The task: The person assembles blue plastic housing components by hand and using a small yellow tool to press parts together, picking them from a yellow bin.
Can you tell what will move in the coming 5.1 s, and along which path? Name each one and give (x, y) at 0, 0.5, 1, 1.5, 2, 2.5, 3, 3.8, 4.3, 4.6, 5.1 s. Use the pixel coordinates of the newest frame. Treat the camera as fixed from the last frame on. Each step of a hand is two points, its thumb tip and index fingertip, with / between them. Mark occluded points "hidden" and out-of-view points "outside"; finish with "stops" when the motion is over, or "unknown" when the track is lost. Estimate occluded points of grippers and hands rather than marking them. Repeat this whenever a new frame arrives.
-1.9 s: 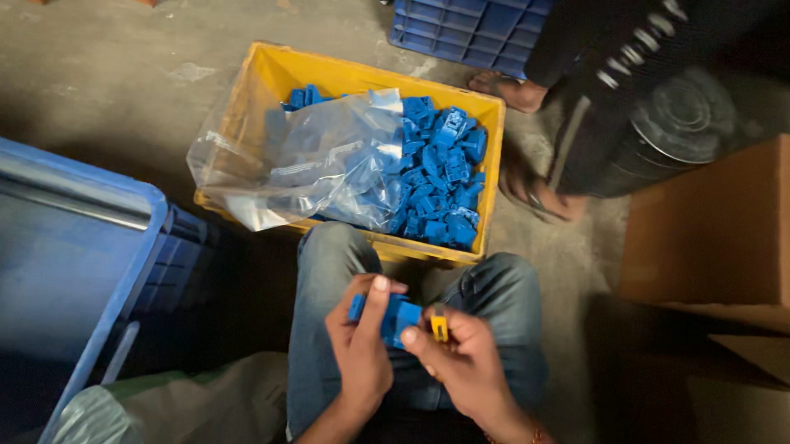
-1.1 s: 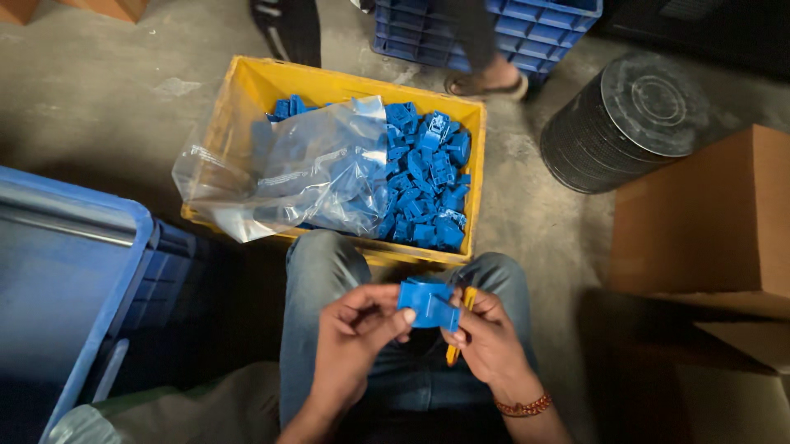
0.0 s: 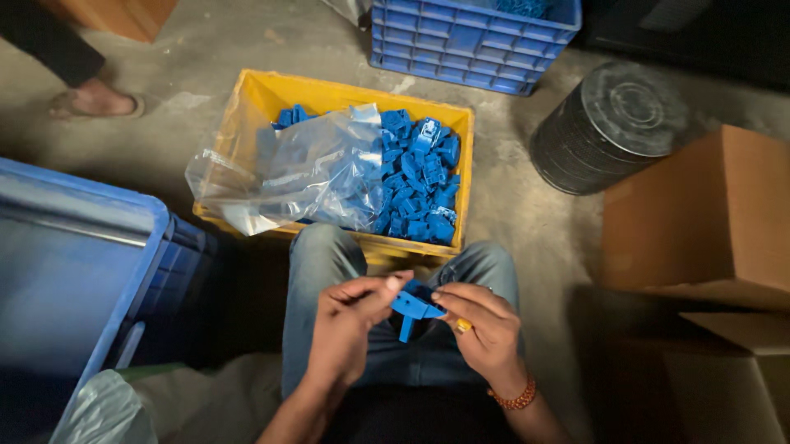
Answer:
blue plastic housing part: (415, 305) (423, 295) (445, 270) (439, 273) (416, 288) (396, 295) (412, 309) (411, 304) (409, 298) (405, 292) (396, 303)
yellow utility knife: (463, 326) (505, 319) (508, 308) (497, 309) (466, 338) (452, 314) (455, 308) (458, 311) (456, 331) (466, 336) (459, 309)
left hand: (393, 286)/(399, 288) (409, 318)/(399, 274) (406, 294)/(401, 255) (417, 312)/(432, 284) (400, 275)/(409, 265) (382, 295)/(394, 274) (394, 328)/(408, 284) (389, 322)/(408, 282) (385, 307)/(402, 272) (388, 294)/(401, 267) (391, 266)/(393, 259)
right hand: (441, 308)/(440, 296) (468, 300)/(471, 271) (467, 284)/(471, 262) (460, 284)/(464, 265) (435, 297)/(443, 285) (460, 311)/(451, 302) (416, 340)/(456, 309) (418, 339)/(460, 307) (419, 355)/(456, 334) (433, 307)/(441, 297) (422, 334)/(452, 306)

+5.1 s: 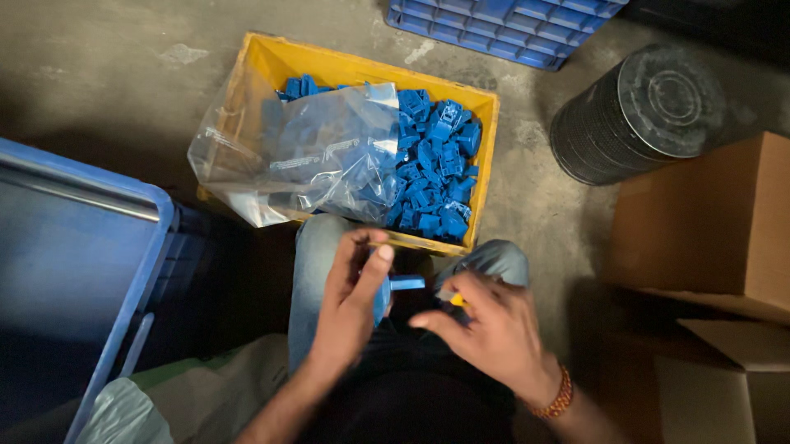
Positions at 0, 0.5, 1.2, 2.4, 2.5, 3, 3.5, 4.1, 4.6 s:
blue plastic housing part: (389, 290) (400, 298) (397, 298) (395, 299) (405, 296) (393, 308) (402, 317) stops
yellow utility knife: (458, 300) (452, 296) (460, 300) (469, 316) (480, 306) (448, 302) (449, 302) (450, 311) (484, 309)
left hand: (385, 250)/(388, 240) (399, 261)/(403, 265) (393, 260)/(401, 262) (383, 255)/(406, 271) (386, 265)/(408, 256) (388, 267)/(388, 289) (401, 280)/(393, 300) (402, 280)/(393, 303) (400, 287)/(396, 308)
right hand: (416, 325)/(451, 295) (410, 314)/(454, 295) (416, 310)/(442, 289) (429, 303)/(434, 287) (435, 291)/(437, 288) (450, 298)/(434, 269) (406, 342)/(450, 301) (407, 338)/(453, 308) (445, 317)/(441, 299)

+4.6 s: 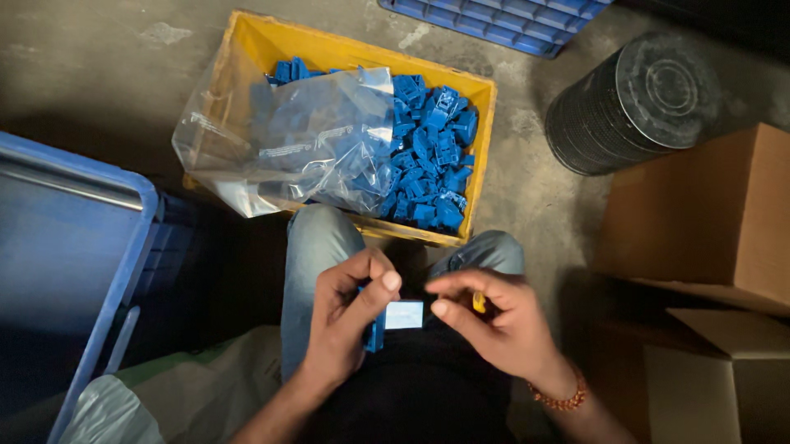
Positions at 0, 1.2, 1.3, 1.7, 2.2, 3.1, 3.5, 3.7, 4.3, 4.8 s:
blue plastic housing part: (391, 317) (372, 293) (372, 292) (356, 266) (428, 227) hidden hidden hidden hidden hidden
yellow utility knife: (479, 301) (456, 307) (457, 303) (458, 294) (462, 260) (434, 212) (402, 174) (351, 176) (370, 86) (409, 147)
clear plastic bag: (290, 142) (290, 142) (290, 142) (290, 142) (247, 150) (230, 158) (227, 150) (245, 161) (184, 96) (283, 137)
left hand: (391, 281)/(387, 302) (339, 232)/(369, 267) (337, 232)/(363, 263) (313, 226)/(348, 250) (387, 165)/(335, 141) (196, 137)/(196, 137) (223, 137)/(224, 145) (199, 128)/(211, 136) (26, 22)/(28, 23) (208, 129)/(187, 106)
right hand: (439, 310)/(434, 291) (421, 304)/(417, 292) (417, 304)/(417, 290) (426, 289)/(431, 289) (448, 222)/(449, 232) (413, 182)/(402, 185) (377, 178)/(380, 167) (329, 195)/(346, 157) (337, 46)/(341, 78) (388, 148)/(391, 143)

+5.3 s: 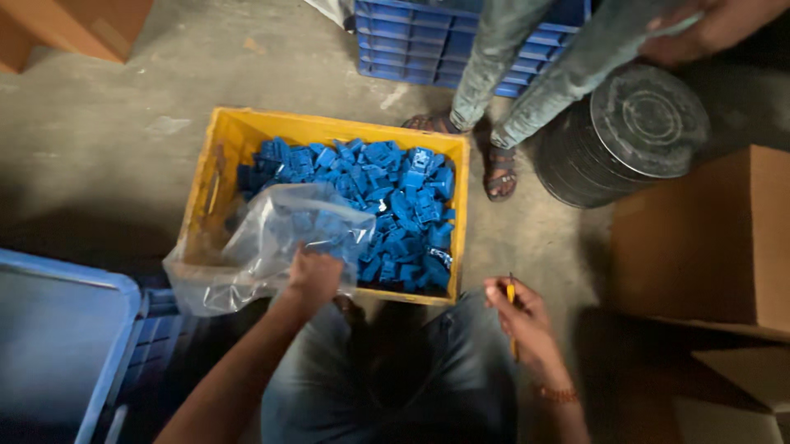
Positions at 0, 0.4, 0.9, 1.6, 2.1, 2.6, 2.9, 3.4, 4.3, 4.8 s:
yellow utility knife: (511, 313) (509, 313) (489, 307) (443, 365) (452, 364) (444, 370) (410, 392) (421, 362) (430, 371) (429, 382)
blue plastic housing part: hidden hidden (397, 254) (402, 325) (381, 332) (394, 340) (368, 351) (368, 361) (371, 372) (370, 371)
left hand: (339, 273)/(336, 269) (379, 242)/(381, 226) (391, 258)/(397, 241) (396, 356)/(394, 298) (389, 365)/(378, 294) (403, 380)/(384, 302) (338, 350)/(372, 315) (356, 347)/(365, 337) (363, 353)/(368, 347) (366, 356)/(366, 349)
right hand: (491, 291)/(487, 285) (491, 313)/(486, 304) (471, 308)/(465, 302) (430, 327)/(425, 322) (456, 323)/(424, 320) (430, 340)/(428, 335) (393, 358)/(390, 362) (378, 396)/(421, 366) (377, 393)/(427, 369) (382, 392)/(422, 381)

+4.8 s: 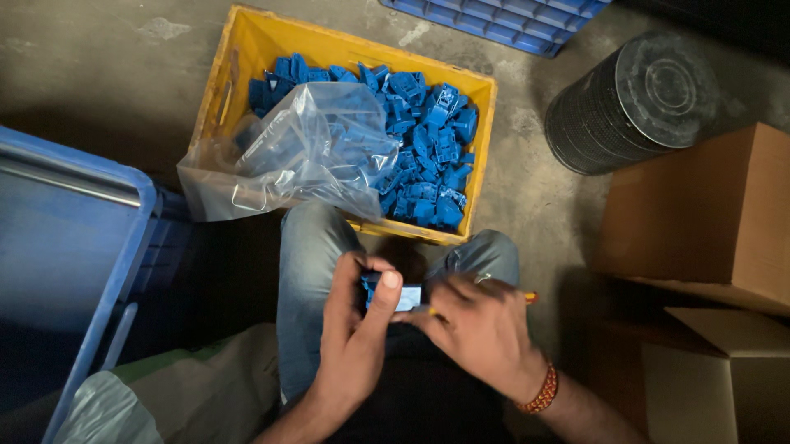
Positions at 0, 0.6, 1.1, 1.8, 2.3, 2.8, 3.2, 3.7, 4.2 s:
yellow utility knife: (451, 308) (449, 310) (462, 309) (439, 309) (441, 308) (460, 343) (468, 329) (465, 312) (440, 302)
blue plastic housing part: (394, 295) (393, 293) (388, 299) (387, 309) (386, 307) (386, 307) (381, 294) (391, 300) (389, 306)
left hand: (392, 278)/(388, 275) (387, 277)/(389, 274) (368, 298)/(383, 248) (381, 269)/(399, 276) (379, 267)/(396, 275) (373, 269)/(393, 270) (379, 276)/(390, 264) (374, 285)/(395, 263) (361, 280)/(392, 287)
right hand: (402, 319)/(443, 307) (401, 320)/(442, 312) (419, 309)/(418, 298) (397, 340)/(441, 308) (400, 331)/(444, 308) (415, 318)/(426, 301) (420, 325)/(437, 293) (412, 322)/(413, 293) (394, 332)/(442, 298)

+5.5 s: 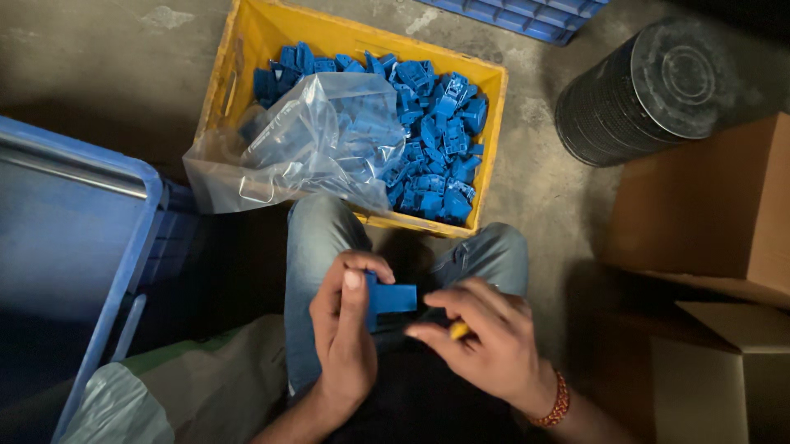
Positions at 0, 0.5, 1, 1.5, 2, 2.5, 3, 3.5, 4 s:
yellow utility knife: (459, 329) (464, 325) (457, 312) (466, 307) (445, 304) (444, 304) (443, 310) (444, 306) (452, 277)
left hand: (350, 275)/(384, 279) (340, 258)/(378, 269) (333, 255)/(374, 267) (366, 274)/(386, 249) (379, 275)/(392, 261) (384, 282)/(395, 268) (383, 279)/(393, 265) (382, 283)/(392, 266) (410, 289)/(412, 270)
right hand: (409, 332)/(433, 303) (433, 300)/(440, 295) (417, 303)/(420, 285) (414, 313)/(415, 299) (399, 329)/(439, 295) (399, 322)/(445, 299) (402, 320)/(444, 311) (402, 317)/(444, 301) (454, 235)/(424, 238)

